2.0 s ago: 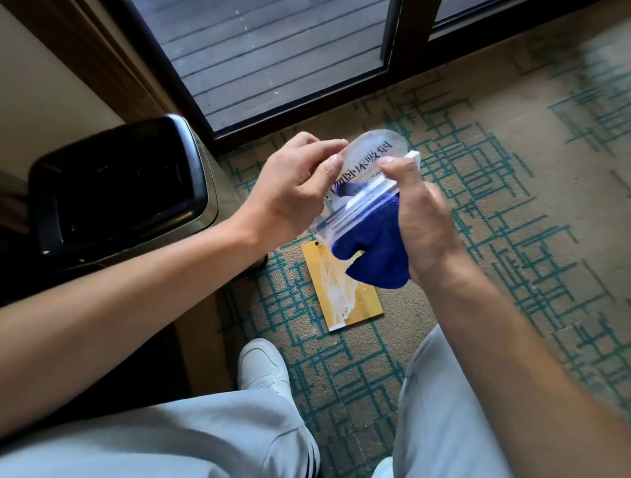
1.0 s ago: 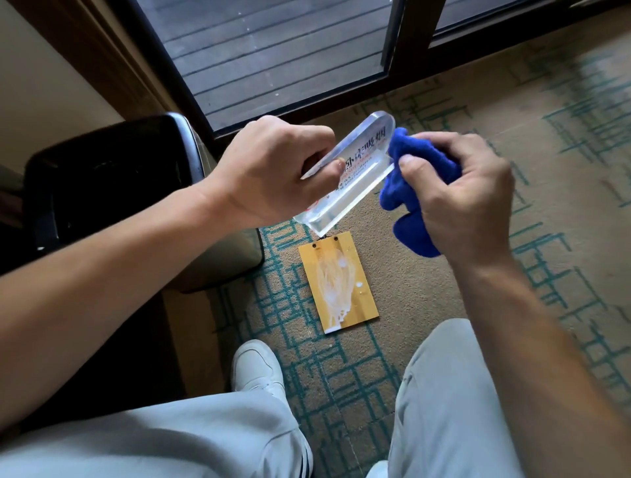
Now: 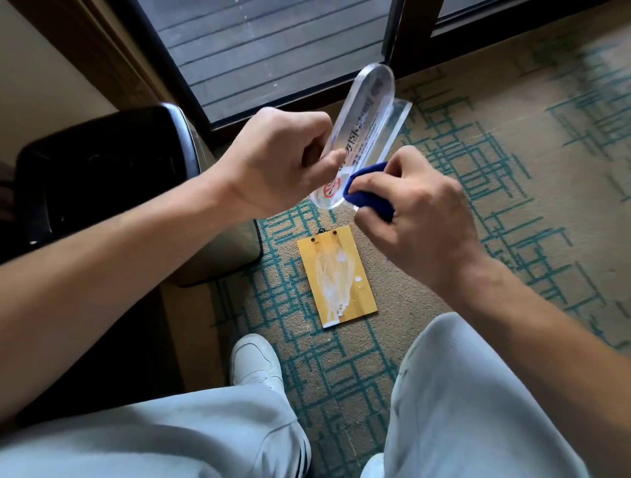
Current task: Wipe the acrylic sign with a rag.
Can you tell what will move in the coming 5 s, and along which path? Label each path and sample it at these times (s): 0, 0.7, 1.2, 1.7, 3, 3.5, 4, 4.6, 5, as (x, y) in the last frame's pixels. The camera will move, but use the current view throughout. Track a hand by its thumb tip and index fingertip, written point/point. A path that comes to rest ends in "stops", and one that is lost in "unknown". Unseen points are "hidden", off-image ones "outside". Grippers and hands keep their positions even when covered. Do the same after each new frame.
clear acrylic sign: (359, 138) (341, 161) (344, 138) (332, 160) (354, 156) (352, 166) (326, 192) (324, 171) (322, 185)
blue rag: (367, 193) (345, 223) (348, 172) (369, 184) (363, 246) (336, 273) (416, 166) (348, 225) (406, 204)
left hand: (342, 150)/(310, 158) (328, 148)/(311, 169) (324, 135)/(317, 161) (317, 146)/(309, 170) (327, 130)/(333, 166) (313, 115)/(358, 167) (320, 118)/(303, 177) (301, 100)/(300, 162) (307, 113)/(315, 172)
right hand: (357, 201)/(356, 186) (333, 234)/(337, 218) (335, 172)/(342, 143) (389, 129)/(388, 110) (367, 172)/(362, 207) (342, 201)/(309, 211) (428, 138)/(418, 113) (331, 224)/(320, 210) (410, 159)/(395, 158)

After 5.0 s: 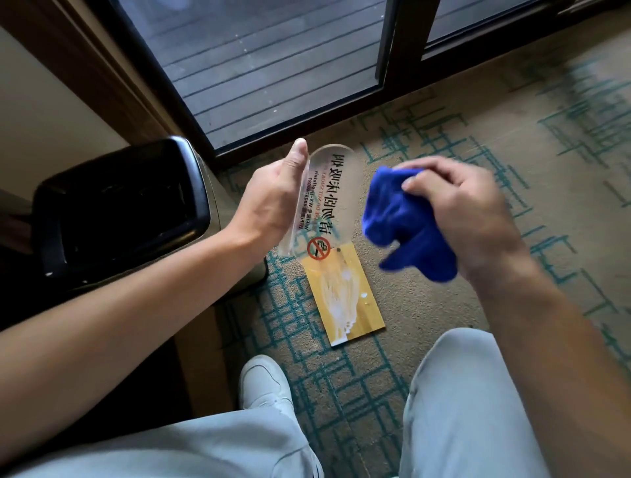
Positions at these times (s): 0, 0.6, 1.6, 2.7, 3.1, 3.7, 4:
clear acrylic sign: (324, 207) (345, 203) (330, 198) (336, 190) (323, 168) (329, 174) (321, 172)
blue rag: (406, 223) (395, 246) (406, 188) (369, 171) (357, 232) (352, 179) (347, 188)
left hand: (307, 141)/(317, 194) (289, 136)/(314, 189) (326, 164)/(311, 183) (332, 146)/(323, 173) (300, 134)/(303, 171) (323, 141)/(315, 167) (312, 130)/(311, 159)
right hand: (407, 180)/(393, 179) (387, 172)/(390, 200) (402, 153)/(402, 141) (361, 122)/(361, 110) (349, 207)/(348, 191) (353, 132)/(342, 107) (353, 160)/(341, 115)

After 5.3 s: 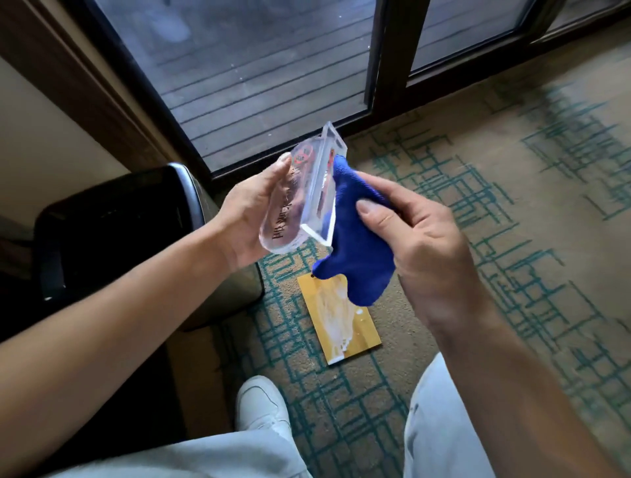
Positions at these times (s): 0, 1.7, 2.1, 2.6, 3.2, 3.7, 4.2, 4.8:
clear acrylic sign: (303, 191) (312, 197) (302, 178) (327, 192) (330, 208) (333, 213) (342, 220) (338, 208)
blue rag: (357, 237) (344, 318) (376, 309) (413, 216) (379, 210) (360, 203) (380, 194) (363, 191)
left hand: (298, 158)/(314, 173) (298, 156)/(322, 178) (276, 139)/(308, 174) (311, 143)/(312, 171) (332, 165)/(322, 191) (332, 169)/(319, 195) (345, 181)/(330, 201) (331, 163)/(317, 193)
right hand: (366, 209)/(349, 185) (316, 273)/(308, 283) (347, 269)/(346, 287) (412, 168)/(392, 157) (375, 162)/(379, 149) (371, 174)/(361, 167) (369, 170)/(381, 161) (355, 198)/(361, 190)

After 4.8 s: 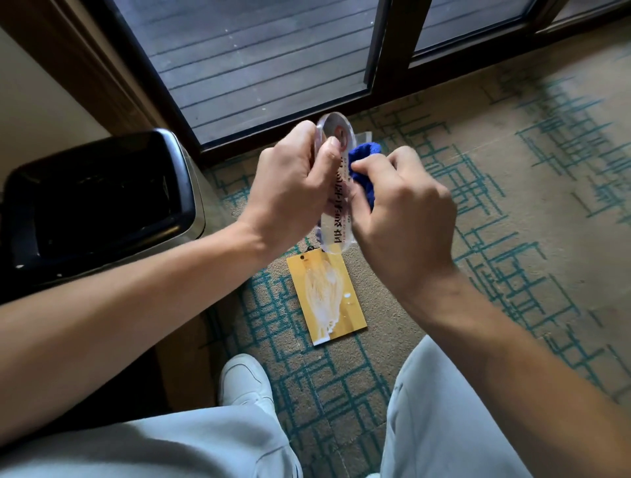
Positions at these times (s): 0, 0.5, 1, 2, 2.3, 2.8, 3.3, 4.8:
clear acrylic sign: (337, 185) (323, 172) (311, 150) (322, 167) (353, 178) (379, 202) (353, 191) (369, 246)
blue rag: (364, 169) (347, 214) (380, 228) (364, 258) (376, 272) (394, 287) (419, 246) (462, 286)
left hand: (332, 138)/(316, 168) (310, 125)/(306, 149) (278, 112)/(301, 135) (301, 123)/(307, 136) (321, 118)/(321, 121) (377, 187)/(359, 173) (372, 169)/(323, 171) (403, 209)/(351, 222)
right hand: (355, 176)/(362, 168) (338, 221)/(343, 215) (381, 179)/(369, 172) (345, 184)/(330, 204) (369, 190)/(336, 203) (395, 184)/(366, 202) (424, 192)/(421, 180) (444, 279)/(412, 255)

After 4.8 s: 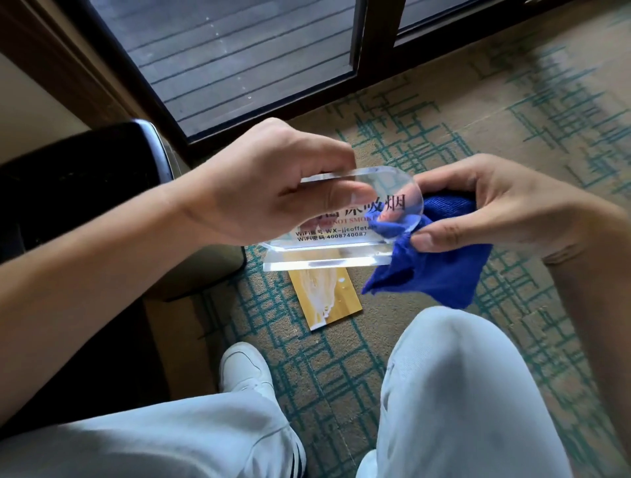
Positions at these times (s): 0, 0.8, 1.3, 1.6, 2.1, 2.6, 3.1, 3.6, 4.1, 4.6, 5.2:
clear acrylic sign: (342, 219) (342, 205) (344, 209) (309, 168) (344, 180) (360, 207) (324, 183) (320, 206) (282, 203) (273, 270) (269, 290)
blue rag: (436, 254) (434, 226) (415, 217) (413, 210) (364, 256) (383, 259) (400, 218) (406, 239) (412, 242) (385, 291) (365, 284)
wooden board: (323, 286) (323, 286) (323, 286) (323, 286) (323, 286) (323, 286) (323, 286) (323, 286) (323, 286) (323, 286) (317, 264)
left hand: (372, 179)/(324, 197) (367, 171)/(328, 188) (369, 181)/(326, 188) (310, 118)/(295, 145) (329, 130)/(311, 140) (356, 195)/(340, 185) (339, 163)/(316, 163) (346, 175)/(329, 183) (304, 168)/(293, 174) (276, 233)/(270, 241) (262, 262)/(259, 268)
right hand: (417, 248)/(387, 227) (409, 183)/(406, 169) (373, 176)/(377, 167) (418, 157)/(402, 162) (355, 172)/(334, 200) (370, 179)/(362, 214) (384, 180)/(393, 155) (380, 220)/(369, 205) (385, 216)/(386, 215) (369, 266)/(364, 262) (337, 261)/(338, 261)

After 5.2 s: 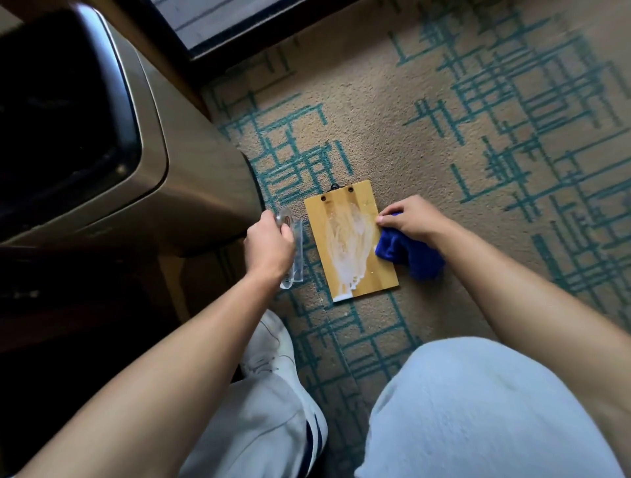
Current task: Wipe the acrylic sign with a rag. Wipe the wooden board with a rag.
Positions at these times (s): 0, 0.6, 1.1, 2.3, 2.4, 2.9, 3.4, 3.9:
clear acrylic sign: (292, 252) (309, 208) (325, 224) (352, 358) (367, 433) hidden hidden hidden
blue rag: (410, 252) (464, 252) (480, 248) outside outside hidden hidden hidden
wooden board: (351, 240) (415, 230) (439, 225) hidden hidden hidden hidden hidden
left hand: (282, 222)/(279, 229) (302, 178)/(295, 184) (315, 182)/(292, 186) unknown
right hand: (376, 221)/(378, 221) (445, 216)/(444, 216) (459, 206)/(463, 209) outside outside unknown

